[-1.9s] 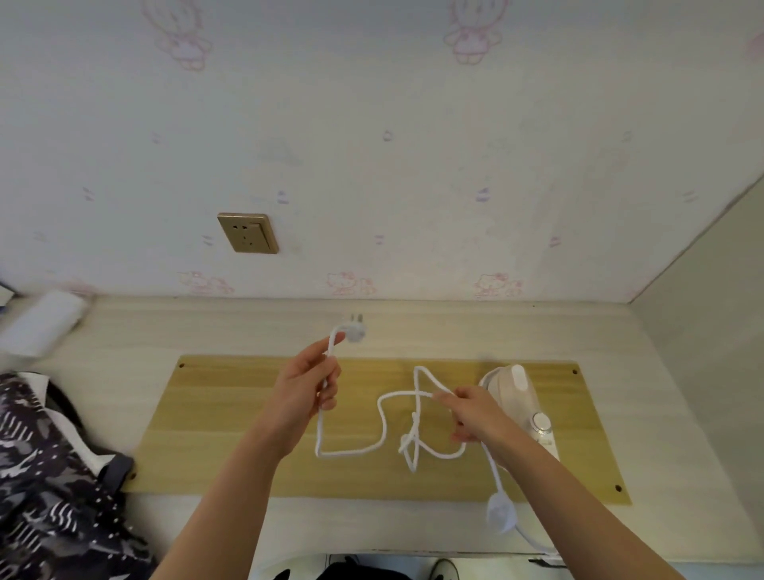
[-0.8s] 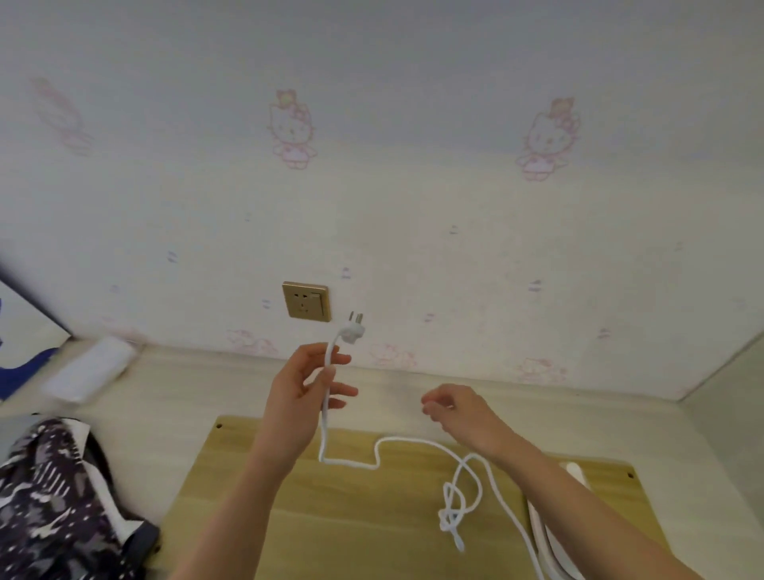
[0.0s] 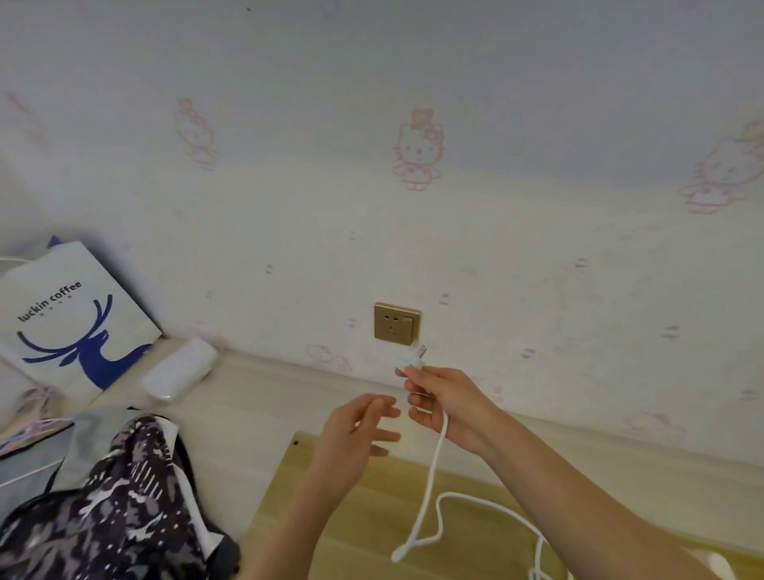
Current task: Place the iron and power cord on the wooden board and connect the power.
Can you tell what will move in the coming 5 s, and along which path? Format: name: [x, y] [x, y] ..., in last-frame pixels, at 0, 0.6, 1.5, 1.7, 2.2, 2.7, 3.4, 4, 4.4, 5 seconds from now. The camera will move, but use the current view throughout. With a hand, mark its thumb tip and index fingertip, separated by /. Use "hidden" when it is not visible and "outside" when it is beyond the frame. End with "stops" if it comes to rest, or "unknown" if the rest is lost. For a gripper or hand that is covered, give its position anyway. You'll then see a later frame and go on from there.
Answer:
white power plug with cord: [411, 361] [397, 349] [390, 343] [390, 343] [388, 343] [390, 337] stops
left hand: [379, 401]/[395, 401] [389, 357]/[396, 342] [381, 350]/[384, 332] [381, 350]/[384, 333] [379, 350]/[382, 333] [384, 342]/[385, 328] [379, 338]/[383, 326] [382, 414]/[385, 392] outside/[450, 545] outside
right hand: [399, 370]/[392, 377] [392, 353]/[379, 368] [389, 355]/[391, 344] [391, 353]/[392, 343] [389, 352]/[390, 342] [393, 346]/[396, 337] [391, 343]/[397, 334] [447, 432]/[451, 404] outside/[536, 578] outside

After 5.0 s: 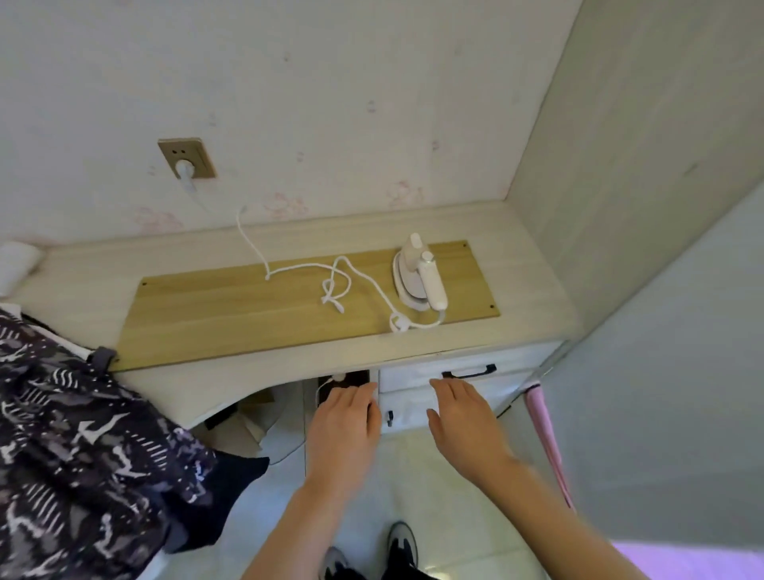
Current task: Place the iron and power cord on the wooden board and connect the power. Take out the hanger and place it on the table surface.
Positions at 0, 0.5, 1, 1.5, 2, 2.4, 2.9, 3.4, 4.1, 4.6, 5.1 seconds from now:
left hand: [373, 411]/[375, 392] [425, 553]/[431, 538] outside outside outside outside outside outside outside outside outside
right hand: [431, 415]/[435, 389] outside/[510, 543] outside outside outside outside outside outside outside outside outside

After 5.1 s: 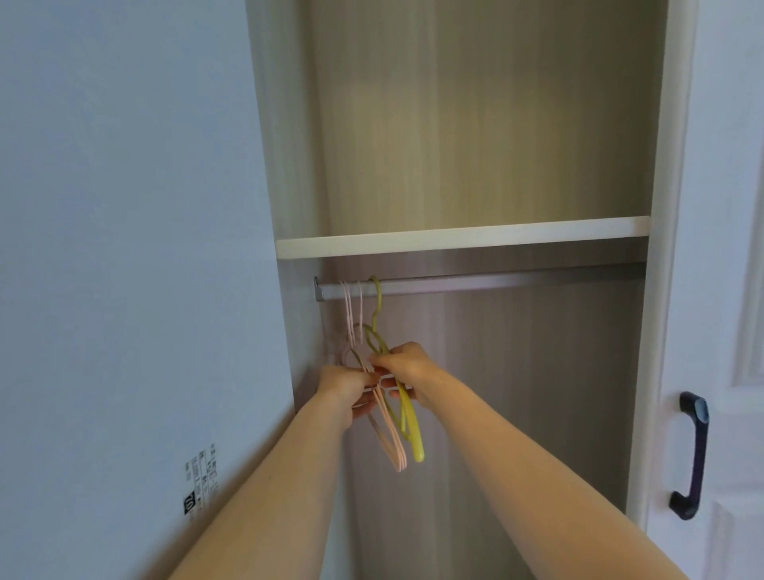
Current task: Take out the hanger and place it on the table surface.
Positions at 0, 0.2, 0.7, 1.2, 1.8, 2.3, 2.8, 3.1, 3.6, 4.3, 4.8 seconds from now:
bunch of pink and yellow hangers: [382, 380] [382, 380] [393, 370] [412, 371] [492, 563] outside outside outside hidden hidden hidden
left hand: [378, 382]/[378, 378] [381, 378]/[380, 378] [363, 366]/[365, 358] [393, 356]/[393, 351] [484, 544]/[480, 535] outside outside outside unknown
right hand: [368, 358]/[375, 368] [368, 365]/[375, 366] [398, 354]/[399, 357] [413, 344]/[410, 351] [489, 527]/[475, 545] outside outside outside unknown

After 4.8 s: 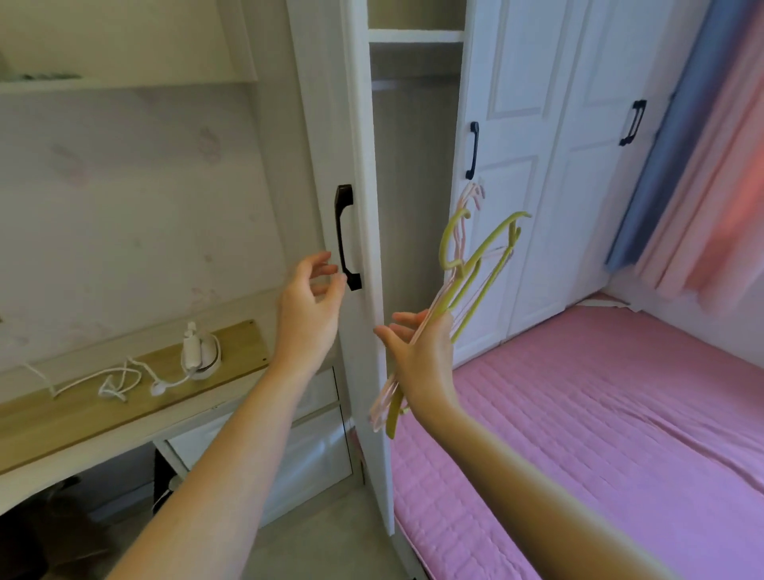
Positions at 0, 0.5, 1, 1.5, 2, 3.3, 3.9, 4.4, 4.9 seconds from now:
bunch of pink and yellow hangers: [444, 309] [427, 296] [450, 286] [510, 269] [534, 236] [482, 189] [474, 194] [487, 205] [459, 254]
white wardrobe door with black handle: [346, 239] [340, 229] [360, 221] [409, 201] [427, 175] [390, 165] stops
left hand: [341, 272]/[332, 252] [348, 254]/[354, 243] [383, 252]/[384, 247] [451, 234]/[446, 231] [488, 220]/[482, 206] [423, 217]/[435, 179] [419, 213]/[431, 176] [405, 213]/[421, 202] [413, 243]/[423, 231]
right hand: [391, 324]/[412, 318] [370, 306]/[397, 307] [404, 300]/[422, 302] [463, 277]/[482, 278] [494, 241]/[507, 244] [452, 206]/[465, 193] [444, 210]/[450, 206] [465, 216]/[470, 222] [448, 258]/[444, 267]

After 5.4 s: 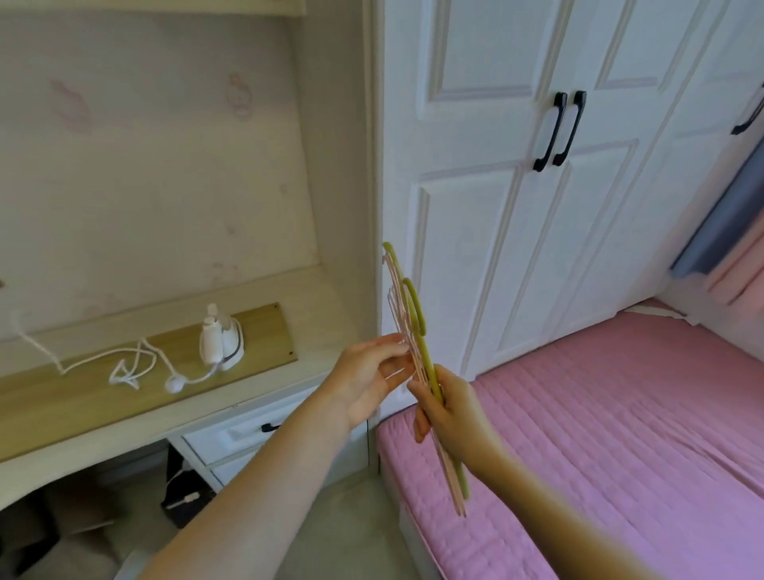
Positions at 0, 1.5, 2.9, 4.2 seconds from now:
bunch of pink and yellow hangers: [421, 365] [310, 281] [303, 282] [310, 307]
left hand: [408, 352]/[416, 342] [310, 250]/[292, 242] [264, 271]/[268, 271] [266, 323]/[263, 321]
right hand: [411, 381]/[413, 395] [308, 281]/[313, 298] [302, 296]/[306, 302] [314, 332]/[312, 326]

